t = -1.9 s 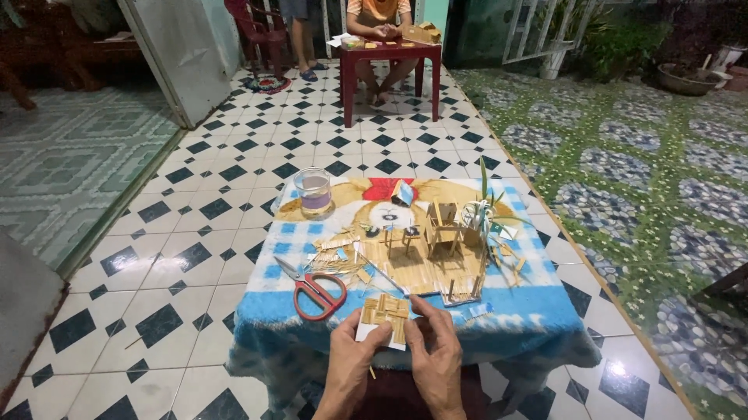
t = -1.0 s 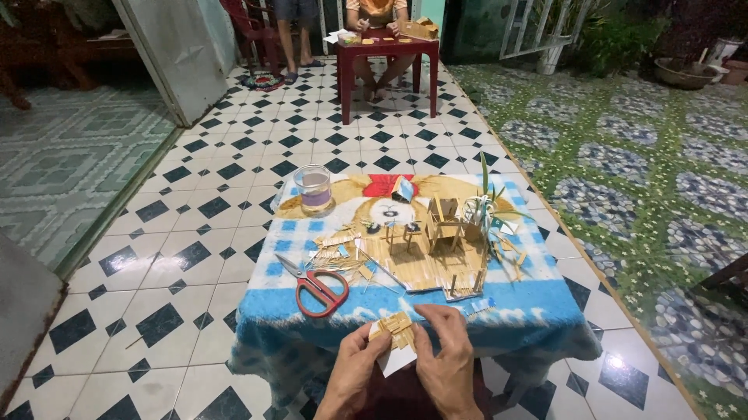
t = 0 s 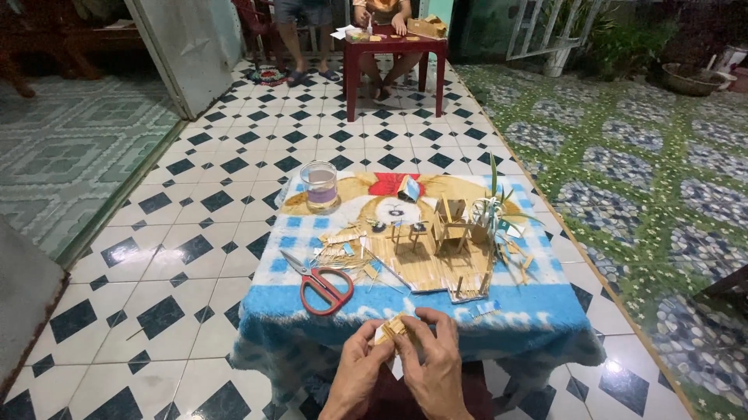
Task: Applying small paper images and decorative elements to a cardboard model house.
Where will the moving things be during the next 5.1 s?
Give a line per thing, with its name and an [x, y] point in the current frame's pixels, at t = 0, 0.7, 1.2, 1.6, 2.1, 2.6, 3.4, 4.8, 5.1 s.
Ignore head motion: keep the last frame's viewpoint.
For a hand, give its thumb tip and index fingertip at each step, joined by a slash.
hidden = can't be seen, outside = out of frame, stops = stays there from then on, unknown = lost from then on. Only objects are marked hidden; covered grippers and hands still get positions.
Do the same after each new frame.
small white card covered with woven-pattern sticks: [392, 335] [386, 340] [388, 340] [390, 337] [393, 338] [390, 343] [344, 328] [332, 327] [334, 326]
left hand: [396, 339]/[399, 327] [387, 333]/[376, 317] [388, 336]/[383, 321] [400, 341]/[397, 327] [402, 347]/[401, 329] [392, 347]/[389, 325] [343, 329]/[331, 314] [331, 327]/[316, 312] [332, 327]/[318, 312]
right hand: [400, 336]/[403, 320] [414, 335]/[411, 337] [415, 335]/[418, 325] [401, 340]/[401, 322] [407, 337]/[406, 324] [409, 321]/[406, 314] [389, 304]/[379, 296] [389, 325]/[386, 325] [381, 386]/[366, 373]

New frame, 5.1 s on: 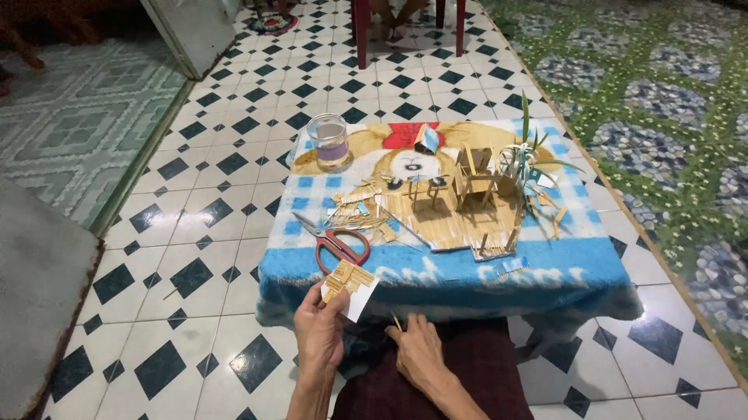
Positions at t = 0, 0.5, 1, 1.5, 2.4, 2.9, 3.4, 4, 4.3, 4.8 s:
small white card covered with woven-pattern sticks: [349, 288] [353, 290] [349, 289] [364, 296] [354, 292] [355, 294] [382, 305] [398, 316] [400, 318] [378, 307]
short thin wooden stick: [397, 323] [401, 315] hidden hidden hidden [393, 233] stops
left hand: [348, 291]/[333, 275] [350, 292]/[335, 277] [348, 291]/[332, 277] [364, 296]/[349, 278] [353, 293]/[338, 280] [354, 294]/[339, 281] [382, 305]/[373, 285] [401, 312]/[396, 296] [409, 316]/[400, 299] [383, 304]/[373, 290]
right hand: [402, 342]/[387, 330] [405, 335]/[403, 341] [436, 271]/[434, 259] [457, 280]/[456, 282] [392, 247]/[396, 250] [402, 244]/[398, 236] [410, 293]/[404, 291] [415, 311]/[412, 315] [422, 309]/[417, 316] [418, 245]/[411, 240]

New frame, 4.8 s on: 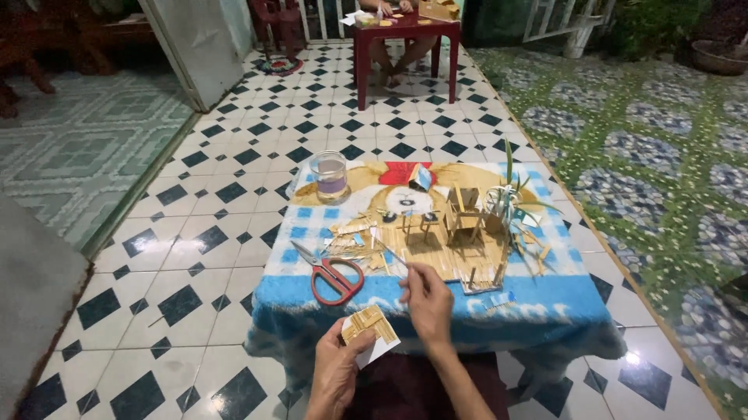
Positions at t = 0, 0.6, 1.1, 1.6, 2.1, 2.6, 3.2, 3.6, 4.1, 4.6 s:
small white card covered with woven-pattern sticks: [370, 334] [395, 342] [405, 344] [413, 353] [415, 353] [413, 354] [405, 351] [402, 350] [400, 345] [403, 343]
left hand: [376, 330]/[367, 317] [400, 338]/[391, 321] [415, 342]/[405, 323] [420, 350]/[410, 329] [418, 349]/[411, 331] [416, 348]/[410, 329] [407, 343]/[405, 331] [403, 343]/[401, 331] [396, 342]/[394, 324] [401, 341]/[393, 318]
right hand: [411, 274]/[404, 270] [415, 335]/[416, 343] [433, 341]/[428, 339] [431, 346]/[430, 329] [432, 347]/[431, 330] [435, 345]/[433, 332] [431, 348]/[426, 331] [430, 351]/[430, 330] [430, 348]/[425, 358] [432, 346]/[425, 355]

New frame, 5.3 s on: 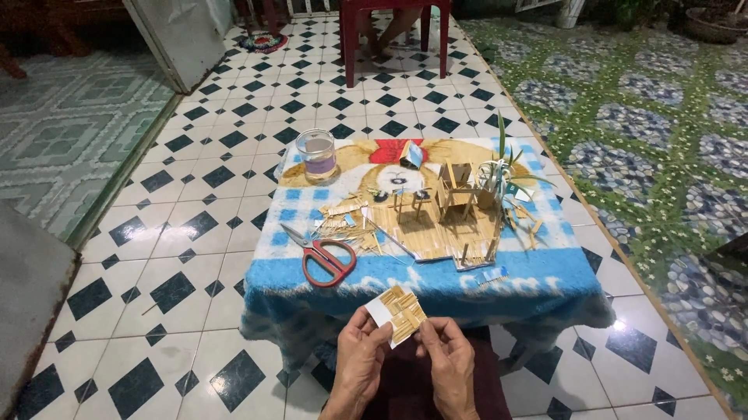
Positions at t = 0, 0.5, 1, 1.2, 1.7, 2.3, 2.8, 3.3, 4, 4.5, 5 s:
small white card covered with woven-pattern sticks: [396, 315] [402, 331] [407, 328] [409, 339] [409, 336] [412, 334] [414, 332] [405, 330] [404, 326] [410, 328] [414, 326]
left hand: [395, 322]/[385, 300] [399, 320]/[400, 310] [406, 321]/[404, 314] [411, 324]/[409, 318] [411, 325]/[412, 318] [410, 321]/[414, 309] [406, 322]/[407, 310] [405, 320]/[400, 310] [403, 325]/[393, 301] [410, 329]/[401, 303] [406, 331]/[403, 298]
right hand: [424, 323]/[418, 329] [428, 326]/[424, 335] [429, 327]/[426, 335] [430, 331]/[431, 344] [429, 329]/[428, 309] [417, 334]/[427, 311] [422, 334]/[433, 310] [429, 329]/[427, 332] [429, 331]/[429, 329] stops

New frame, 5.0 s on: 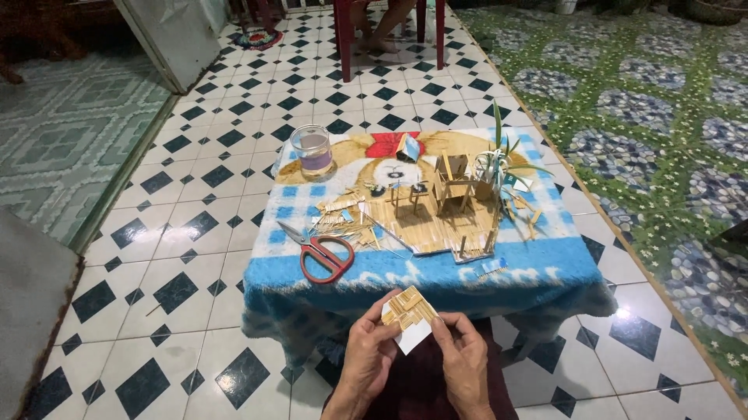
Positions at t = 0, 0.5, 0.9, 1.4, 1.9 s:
small white card covered with woven-pattern sticks: [410, 318] [407, 318] [412, 315] [413, 287] [413, 281]
left hand: [402, 323]/[399, 291] [408, 317]/[397, 290] [394, 306]/[397, 289] [380, 270]/[383, 255] [376, 233]/[378, 226]
right hand: [435, 319]/[430, 322] [432, 321]/[428, 325] [435, 319]/[431, 325] [438, 289]/[433, 296] [434, 285]/[431, 292]

